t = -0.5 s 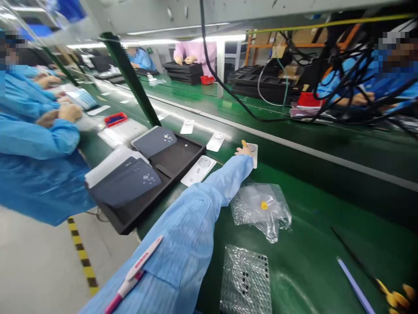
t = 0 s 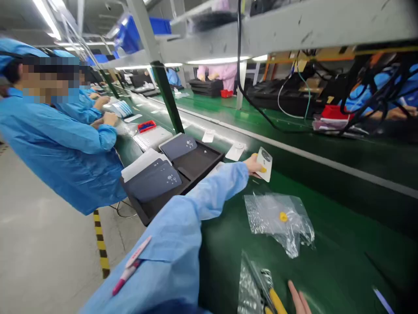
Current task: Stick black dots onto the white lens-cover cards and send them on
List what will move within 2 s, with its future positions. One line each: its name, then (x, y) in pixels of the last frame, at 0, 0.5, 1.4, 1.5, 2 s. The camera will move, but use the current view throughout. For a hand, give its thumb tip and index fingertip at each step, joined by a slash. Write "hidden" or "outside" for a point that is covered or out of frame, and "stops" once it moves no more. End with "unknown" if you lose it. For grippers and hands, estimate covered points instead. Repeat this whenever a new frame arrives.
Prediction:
white lens-cover card: (264, 164) (244, 253) (248, 266) (248, 265) (231, 253)
clear sheet of black dots: (266, 290) (268, 301) (268, 269) (268, 269) (264, 278)
left hand: (269, 162)/(266, 161) (252, 276)/(248, 275) (259, 284)/(259, 281) (259, 284)/(259, 280) (240, 267)/(236, 262)

